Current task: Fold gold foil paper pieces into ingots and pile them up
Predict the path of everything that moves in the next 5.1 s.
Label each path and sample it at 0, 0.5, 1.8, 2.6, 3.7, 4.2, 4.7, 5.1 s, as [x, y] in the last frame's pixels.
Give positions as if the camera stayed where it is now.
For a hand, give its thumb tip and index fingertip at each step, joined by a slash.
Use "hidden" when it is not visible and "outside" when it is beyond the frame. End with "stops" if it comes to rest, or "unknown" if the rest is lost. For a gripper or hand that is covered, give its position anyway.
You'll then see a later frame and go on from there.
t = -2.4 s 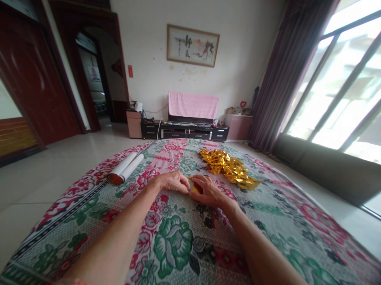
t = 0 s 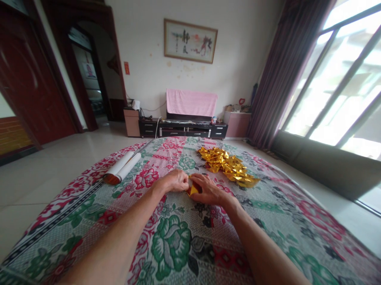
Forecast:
right hand: [193, 196]/[188, 181] [194, 197]/[188, 182] [194, 198]/[188, 182] [194, 197]/[187, 182] [191, 195]/[188, 183] [191, 195]/[189, 183] [191, 194]/[190, 184] [192, 195]/[190, 191]

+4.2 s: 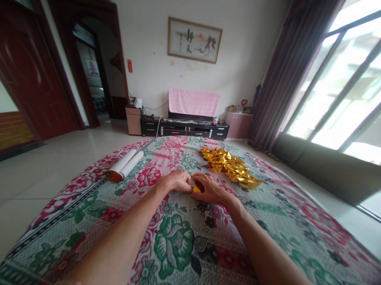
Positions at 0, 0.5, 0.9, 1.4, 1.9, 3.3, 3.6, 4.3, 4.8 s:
gold foil paper sheet with white back: [196, 188] [196, 187] [195, 187] [193, 185] [192, 186] [193, 185] [194, 186] [190, 180] [189, 180]
left hand: [190, 192]/[187, 190] [191, 192]/[186, 188] [191, 192]/[183, 190] [189, 189]/[185, 186] [186, 187]/[185, 186] [188, 187]/[184, 187] [187, 186]/[183, 189] [183, 174]/[183, 175] [188, 170]/[187, 168]
right hand: [194, 195]/[191, 182] [194, 194]/[193, 184] [194, 195]/[192, 190] [194, 194]/[193, 191] [195, 195]/[193, 191] [201, 183]/[195, 176] [202, 181]/[196, 173] [205, 178]/[202, 168] [202, 178]/[199, 171]

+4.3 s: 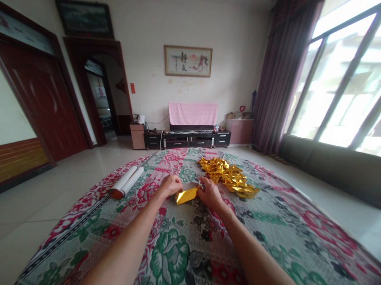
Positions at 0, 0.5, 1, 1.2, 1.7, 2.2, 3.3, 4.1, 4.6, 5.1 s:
gold foil paper sheet with white back: [187, 193] [186, 193] [186, 195] [186, 197] [187, 198] [185, 198] [178, 201] [183, 196] stops
left hand: [181, 187]/[181, 188] [184, 183]/[184, 181] [181, 188]/[182, 190] [181, 195]/[183, 198] [178, 197]/[180, 196] [178, 199]/[180, 197] [173, 196]/[174, 198] [179, 195]/[181, 196] stops
right hand: [201, 190]/[198, 180] [198, 190]/[195, 183] [199, 193]/[196, 185] [199, 195]/[196, 186] [199, 198]/[196, 186] [194, 192]/[187, 189] [184, 202]/[178, 205] [192, 201]/[184, 203] [191, 205]/[182, 205] [192, 204]/[185, 203]

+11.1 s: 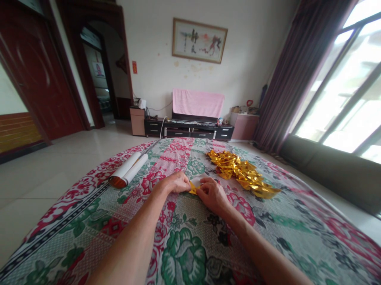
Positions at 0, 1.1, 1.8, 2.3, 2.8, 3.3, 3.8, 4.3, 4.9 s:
gold foil paper sheet with white back: [195, 188] [194, 187] [194, 187] [193, 187] [195, 188] [195, 188] [202, 185] stops
left hand: [187, 189]/[184, 192] [189, 192]/[189, 193] [187, 191]/[188, 195] [189, 192]/[188, 195] [194, 192]/[187, 194] [190, 193]/[189, 194] [193, 193]/[191, 193] [189, 185]/[189, 178] [190, 180]/[191, 182]
right hand: [200, 189]/[200, 196] [201, 190]/[201, 195] [199, 190]/[197, 194] [198, 192]/[197, 194] [201, 193]/[195, 192] [202, 191]/[196, 192] [215, 180]/[212, 176] [215, 187]/[212, 179] [213, 180]/[210, 177]

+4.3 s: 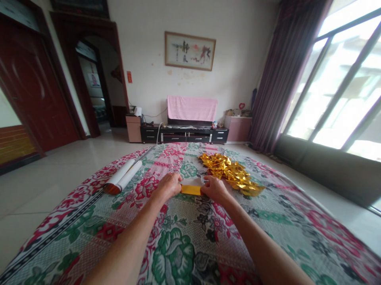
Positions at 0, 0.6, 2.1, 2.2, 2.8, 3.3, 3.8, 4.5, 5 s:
left hand: [181, 188]/[181, 181] [181, 183]/[184, 185] [188, 188]/[189, 187] [187, 189]/[189, 187] [185, 195]/[189, 193] [188, 193]/[191, 195] [190, 192]/[191, 193] [190, 190]/[189, 193] [188, 188]/[188, 192]
right hand: [205, 188]/[202, 181] [202, 182]/[200, 179] [197, 195]/[191, 198] [197, 194]/[192, 198] [196, 193]/[192, 195] [202, 192]/[194, 192] [202, 196]/[195, 198] stops

